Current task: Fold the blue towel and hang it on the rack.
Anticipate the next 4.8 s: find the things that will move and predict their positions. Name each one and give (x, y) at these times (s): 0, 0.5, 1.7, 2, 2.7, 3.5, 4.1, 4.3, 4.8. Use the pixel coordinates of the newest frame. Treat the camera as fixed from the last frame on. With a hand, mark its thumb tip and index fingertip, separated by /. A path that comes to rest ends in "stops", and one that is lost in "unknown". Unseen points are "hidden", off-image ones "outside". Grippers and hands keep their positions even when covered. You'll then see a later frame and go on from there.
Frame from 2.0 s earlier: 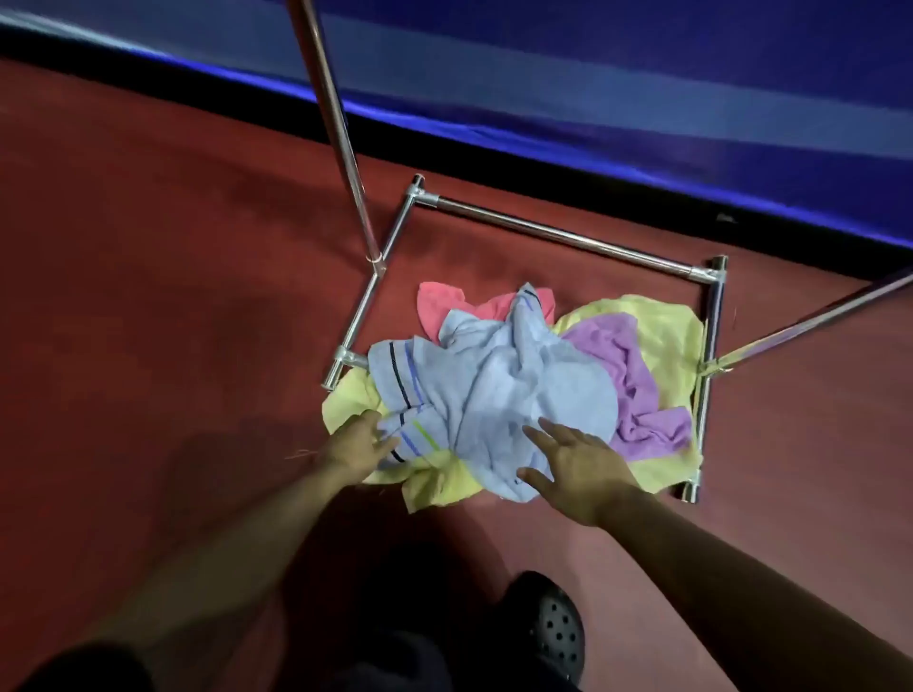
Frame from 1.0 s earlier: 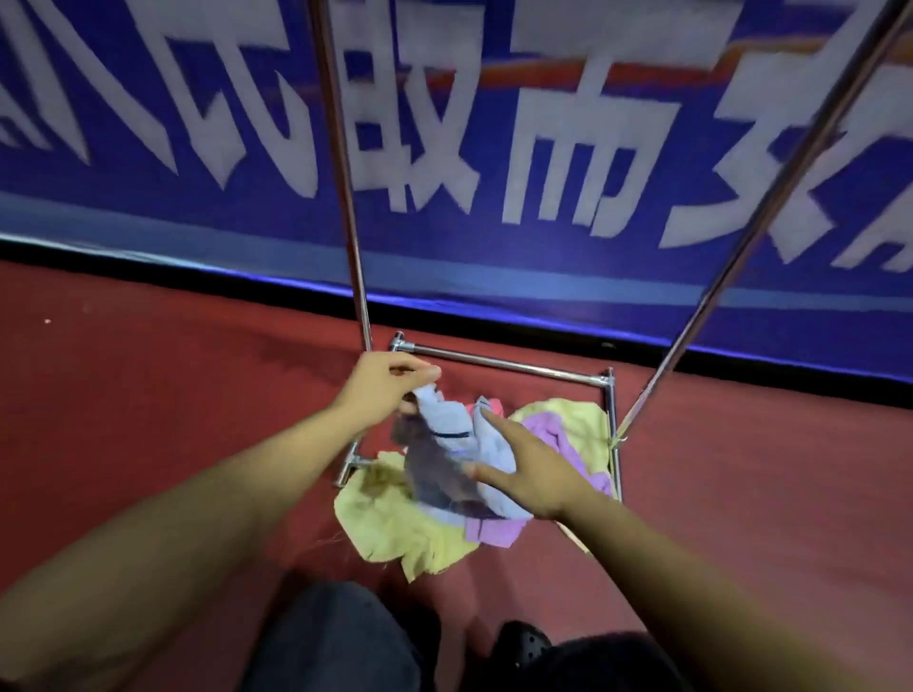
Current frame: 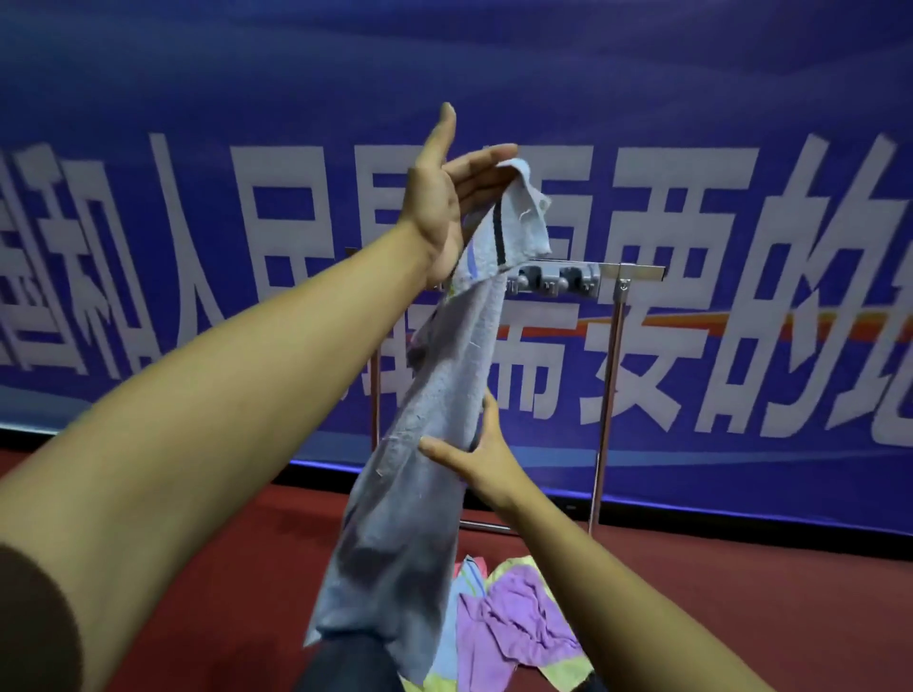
light blue striped towel: (435, 414) (487, 492) (524, 532) (500, 545) (488, 563) (491, 571) (498, 574) (496, 574) (487, 559)
left hand: (448, 116)/(507, 169) (435, 310)/(441, 332) (505, 432)/(530, 453) (480, 465)/(494, 480) (429, 503)/(433, 519) (421, 511)/(424, 514) (422, 539)/(432, 533) (423, 530)/(432, 524) (426, 523)/(427, 509)
right hand: (418, 446)/(466, 383) (499, 420)/(487, 438) (575, 461)/(516, 483) (528, 499)/(532, 484) (570, 526)/(567, 534) (579, 542)/(576, 546) (588, 540)/(587, 539) (589, 539)/(589, 532) (575, 540)/(585, 528)

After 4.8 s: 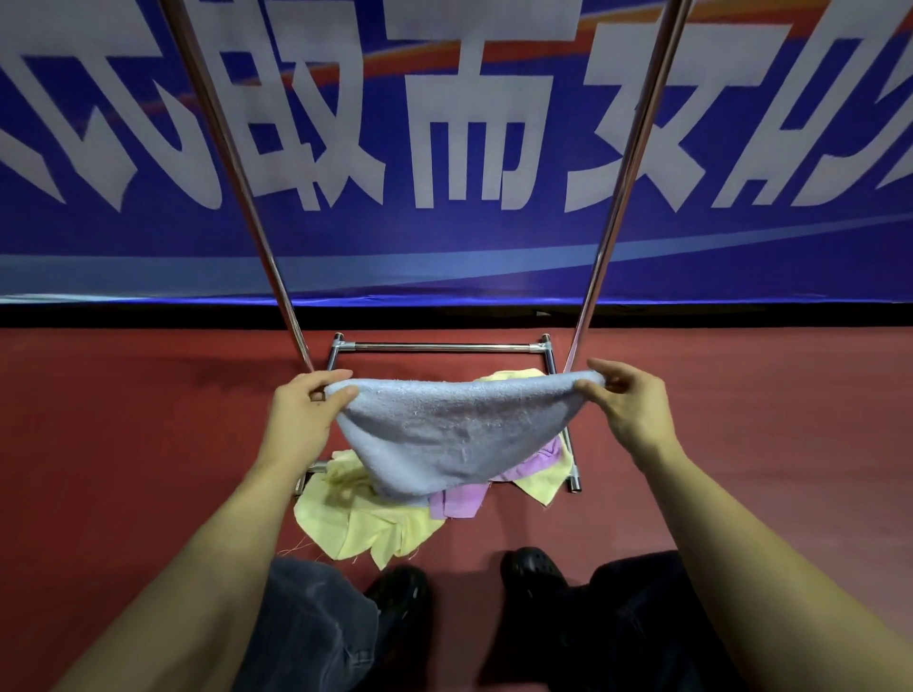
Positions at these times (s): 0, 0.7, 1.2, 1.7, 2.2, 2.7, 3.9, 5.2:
light blue striped towel: (454, 428) (458, 441) (460, 418) (450, 444) (460, 424) (459, 417) (477, 454) (487, 423)
left hand: (355, 389)/(353, 372) (341, 387)/(345, 387) (340, 387)/(346, 381) (335, 396)/(340, 384) (340, 377)/(338, 382) (319, 358)/(321, 360) (462, 390)/(465, 393) (420, 402)/(431, 374)
right hand: (578, 384)/(590, 364) (575, 398)/(590, 402) (578, 400)/(593, 400) (580, 398)/(582, 394) (594, 372)/(595, 377) (606, 356)/(601, 368) (485, 387)/(485, 408) (514, 366)/(508, 373)

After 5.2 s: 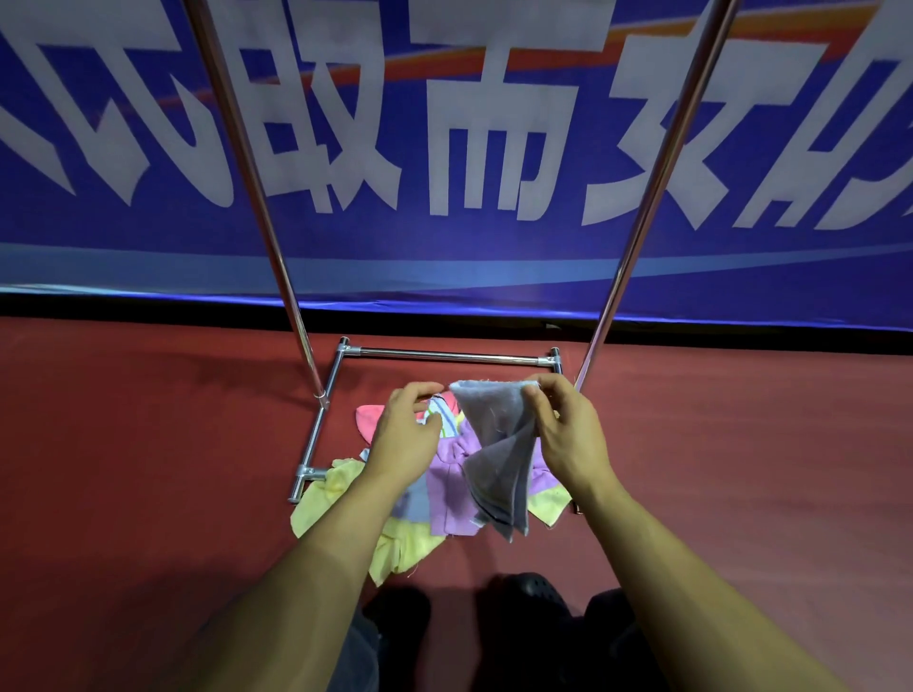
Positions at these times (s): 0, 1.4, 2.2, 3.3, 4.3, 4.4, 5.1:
light blue striped towel: (499, 445) (490, 445) (493, 487) (475, 495) (476, 464) (473, 435) (473, 403)
left hand: (429, 419)/(442, 390) (458, 419)/(445, 414) (468, 459)/(474, 418) (461, 450)/(453, 438) (478, 383)/(479, 387) (474, 344)/(465, 366) (465, 277)/(461, 299)
right hand: (530, 386)/(524, 393) (568, 388)/(558, 395) (522, 416)/(515, 426) (492, 436)/(492, 435) (480, 435)/(484, 384) (464, 456)/(465, 432) (483, 437)/(498, 358)

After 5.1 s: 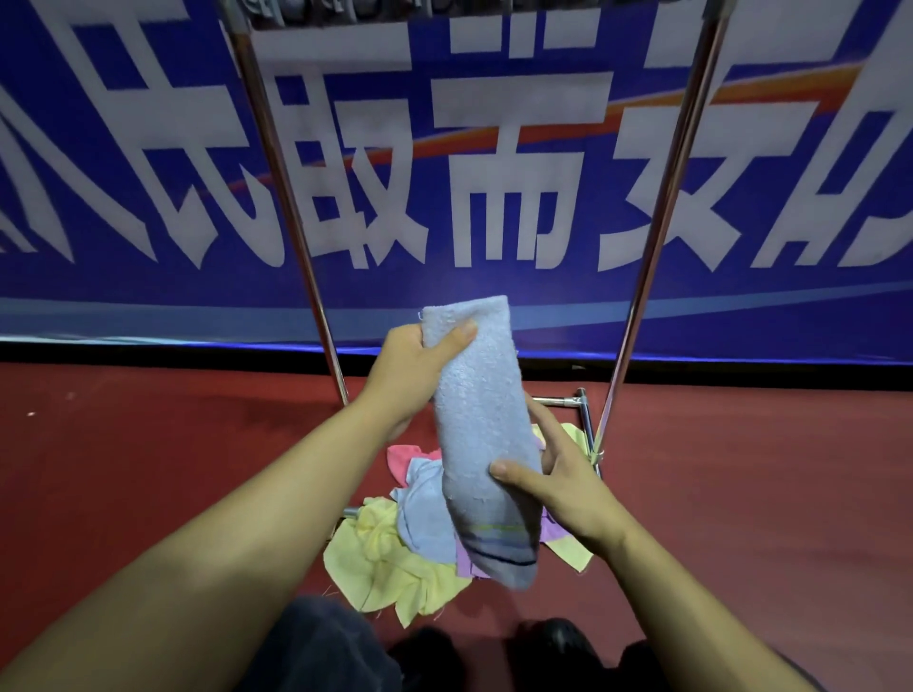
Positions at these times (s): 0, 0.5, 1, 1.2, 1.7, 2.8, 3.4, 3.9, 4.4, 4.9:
light blue striped towel: (482, 435) (495, 492) (499, 510) (503, 507) (501, 513) (471, 481) (468, 477) (478, 443) (329, 120) (256, 5)
left hand: (472, 326)/(471, 344) (449, 414)/(446, 426) (446, 403)/(478, 421) (462, 412)/(498, 443) (497, 456)/(490, 473) (450, 420)/(459, 439) (458, 422)/(467, 440) (458, 412)/(463, 422) (257, 106)/(270, 90) outside
right hand: (491, 466)/(505, 395) (501, 456)/(492, 406) (505, 444)/(496, 403) (513, 436)/(503, 401) (521, 427)/(503, 407) (466, 520)/(459, 505) (472, 465)/(470, 446) (481, 416)/(475, 436) (367, 101)/(351, 91) outside

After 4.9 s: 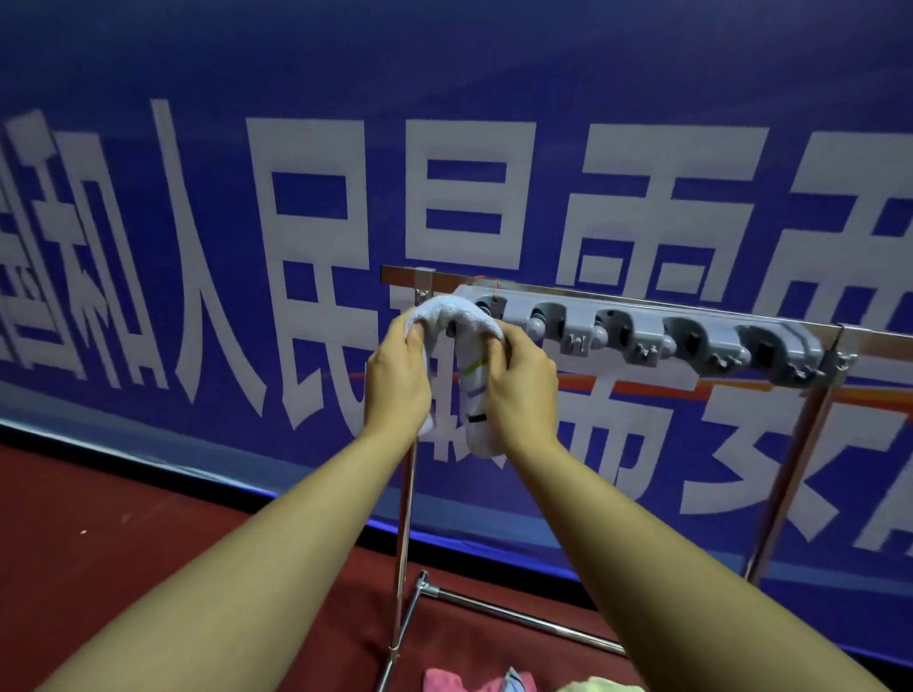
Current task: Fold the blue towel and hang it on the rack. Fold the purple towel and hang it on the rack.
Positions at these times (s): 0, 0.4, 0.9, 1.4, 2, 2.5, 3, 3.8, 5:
light blue striped towel: (465, 342) (452, 364) (441, 366) stops
left hand: (411, 326)/(419, 313) (439, 382)/(449, 363) (484, 564)/(469, 534) outside outside outside outside (569, 642)/outside (502, 602)/(524, 592)
right hand: (498, 336)/(490, 322) (467, 384)/(468, 358) (518, 566)/(523, 525) outside outside outside outside/(706, 685) outside outside

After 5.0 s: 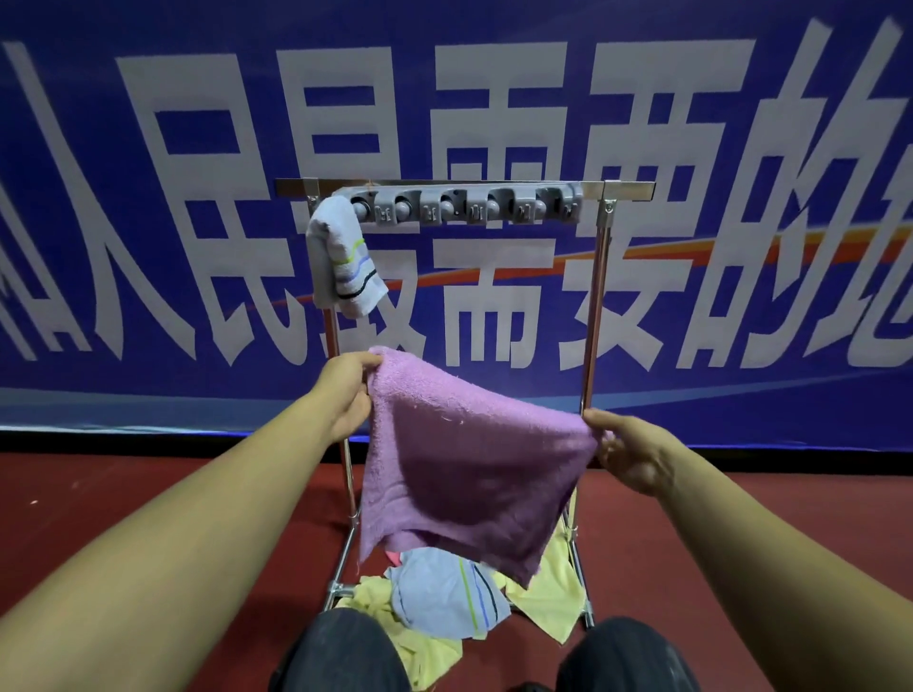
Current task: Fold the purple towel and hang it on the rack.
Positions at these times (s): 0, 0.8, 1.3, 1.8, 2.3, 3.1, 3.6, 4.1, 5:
purple towel: (471, 464) (478, 414) (484, 434) (475, 441) (489, 469) (478, 517) (474, 526) (480, 572) (479, 562)
left hand: (382, 364)/(398, 360) (377, 329)/(378, 319) (373, 348)/(366, 334) (360, 351)/(359, 351) (371, 395)/(370, 389) (384, 475)/(385, 476) (384, 480)/(384, 483) (411, 490)/(414, 502) (474, 489)/(477, 498)
right hand: (578, 421)/(575, 428) (619, 334)/(620, 322) (599, 358)/(611, 342) (592, 375)/(606, 377) (604, 397)/(602, 396) (570, 479)/(570, 482) (567, 480)/(569, 486) (540, 500)/(543, 517) (482, 494)/(481, 501)

